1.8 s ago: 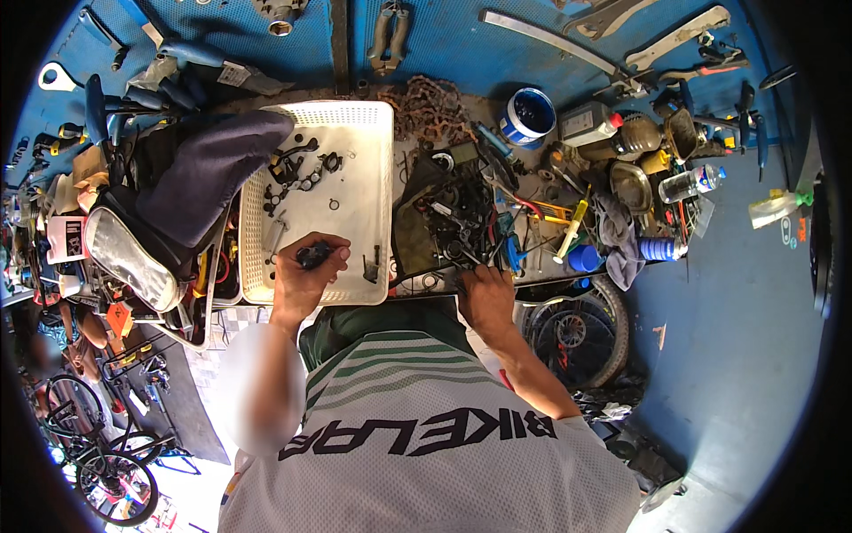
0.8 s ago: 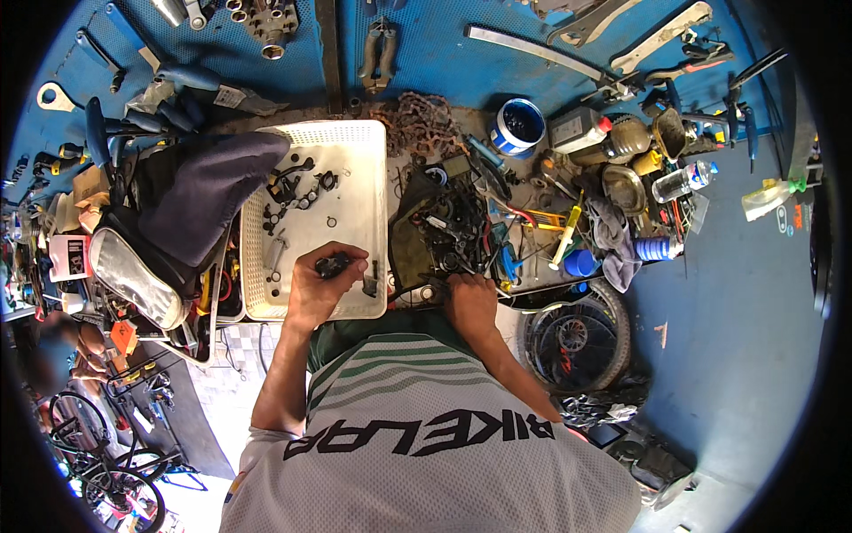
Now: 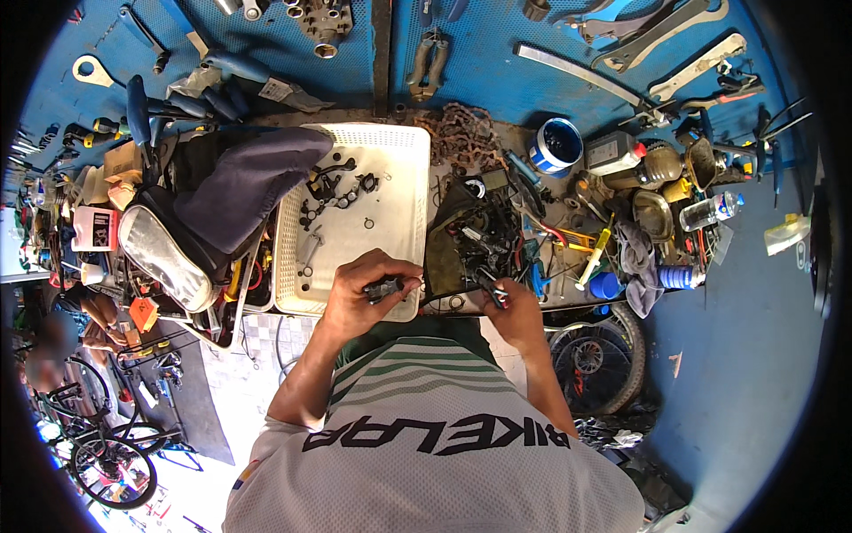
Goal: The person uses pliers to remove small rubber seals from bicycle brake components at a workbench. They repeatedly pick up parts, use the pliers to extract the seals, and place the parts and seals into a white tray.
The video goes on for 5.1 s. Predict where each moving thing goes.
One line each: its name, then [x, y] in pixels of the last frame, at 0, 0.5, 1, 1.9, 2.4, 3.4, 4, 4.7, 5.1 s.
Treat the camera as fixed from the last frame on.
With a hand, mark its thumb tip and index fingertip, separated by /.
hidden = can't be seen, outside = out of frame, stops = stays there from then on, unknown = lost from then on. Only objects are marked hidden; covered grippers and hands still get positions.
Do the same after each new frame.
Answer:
black bicycle brake component: [383, 288] [379, 274] [334, 245] [315, 253] stops
teal-handled needle-nose pliers: [491, 288] [446, 255] [435, 249] [395, 257] stops
left hand: [412, 286]/[417, 270] [419, 277]/[415, 264] [370, 246]/[360, 240] [343, 254]/[341, 234] [344, 255]/[342, 237] [352, 255]/[348, 239] stops
right hand: [484, 301]/[490, 288] [425, 276]/[431, 249] [417, 280]/[415, 233] [397, 275]/[400, 242] [396, 273]/[397, 243] [396, 269]/[397, 244] stops

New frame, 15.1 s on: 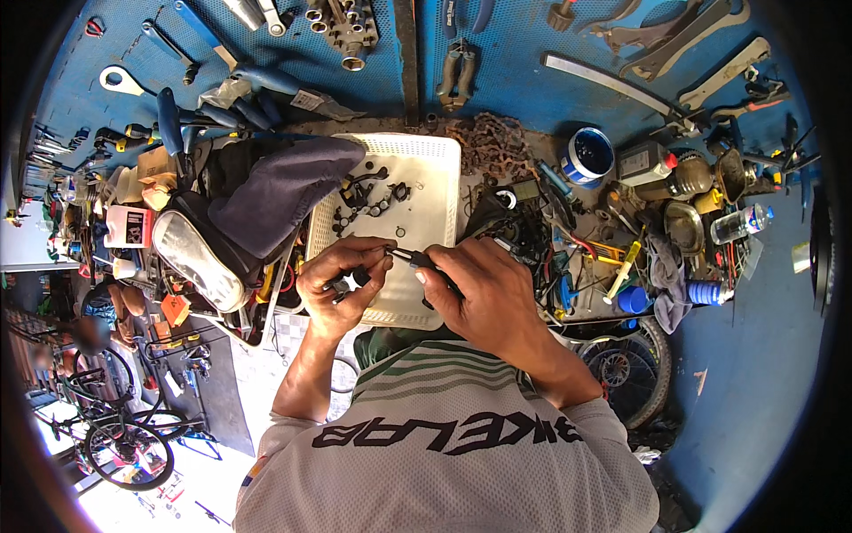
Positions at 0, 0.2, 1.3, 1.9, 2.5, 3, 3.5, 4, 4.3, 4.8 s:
black bicycle brake component: [350, 280] [349, 279] [358, 272] [358, 260] [350, 264] [350, 266] [350, 268] [346, 270] [342, 266] [340, 262]
teal-handled needle-nose pliers: [426, 261] [426, 261] [438, 240] [449, 244] [442, 273] [439, 268] stops
left hand: [383, 265]/[377, 260] [382, 265]/[376, 261] [405, 263]/[397, 251] [382, 251]/[382, 253] [384, 264]/[374, 246] [388, 269]/[382, 244] [389, 273]/[379, 248] stops
right hand: [425, 279]/[433, 255] [425, 279]/[433, 257] [422, 256]/[421, 254] [436, 273]/[432, 234] [446, 286]/[455, 257] [444, 281]/[451, 256] [440, 285]/[448, 258] [441, 287]/[448, 259] [436, 285]/[441, 257] [434, 282]/[443, 256]

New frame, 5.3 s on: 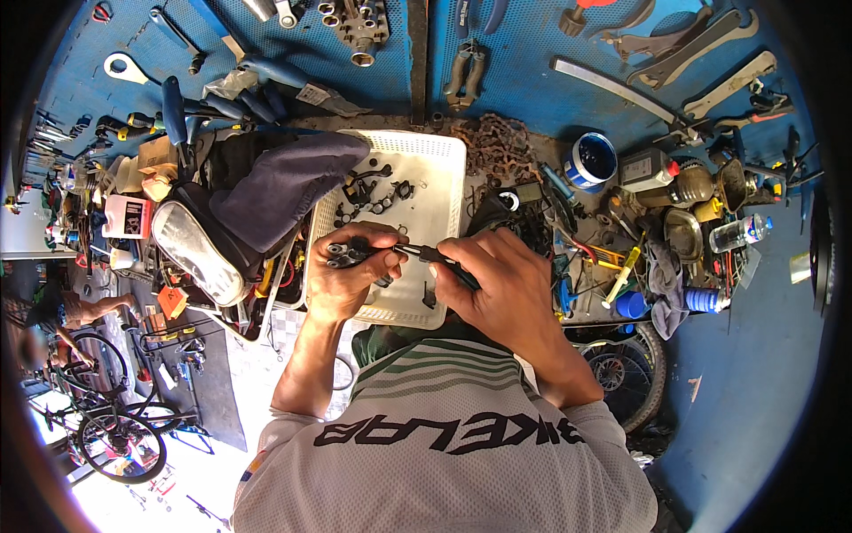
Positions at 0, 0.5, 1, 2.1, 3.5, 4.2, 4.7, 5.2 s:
black bicycle brake component: [351, 252] [373, 245] [383, 249] [387, 247] [378, 251] [376, 248] [370, 242] [384, 282]
teal-handled needle-nose pliers: [437, 257] [427, 243] [426, 245] [406, 249] hidden hidden [445, 237] [515, 247]
left hand: [393, 260]/[388, 241] [403, 249]/[402, 230] [389, 248]/[395, 228] [386, 248]/[395, 224] [381, 253]/[387, 231] [392, 245]/[390, 226] [409, 241]/[399, 225] [431, 303]/[422, 269]
right hand: [439, 273]/[449, 251] [432, 249]/[439, 240] [429, 252]/[435, 240] [403, 253]/[411, 239] [394, 256]/[401, 241] [392, 253]/[394, 231] [454, 257]/[463, 226] [519, 272]/[519, 229]

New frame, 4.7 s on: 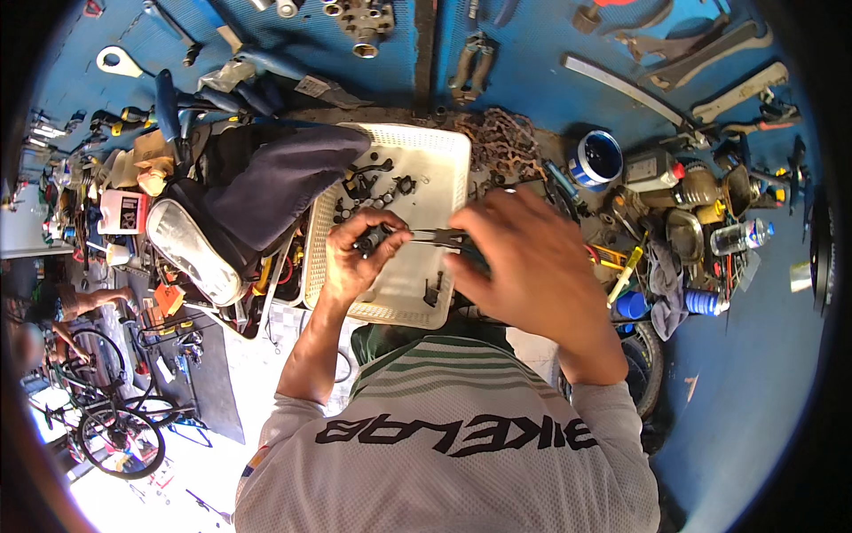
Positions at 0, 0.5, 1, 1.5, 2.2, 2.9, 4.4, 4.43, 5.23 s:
black bicycle brake component: [371, 240] [386, 284] [392, 289] [397, 284] [405, 280] [383, 289] [365, 239] [362, 240] [379, 272]
teal-handled needle-nose pliers: [450, 239] [522, 252] [481, 303] [424, 293] [433, 289] [458, 308] [492, 297] [499, 300] [507, 301]
left hand: [411, 239]/[401, 223] [434, 306]/[426, 272] [437, 310]/[434, 270] [416, 294]/[424, 263] [420, 284]/[420, 259] [436, 311]/[420, 286] [385, 255]/[373, 197] [386, 254]/[369, 197] [400, 276]/[372, 257]
right hand: [459, 260]/[469, 228] [526, 277]/[528, 234] [494, 319]/[491, 290] [443, 329]/[432, 300] [429, 321]/[429, 297] [496, 334]/[493, 318] [529, 371]/[473, 252] [532, 381]/[479, 249] [502, 305]/[493, 284]

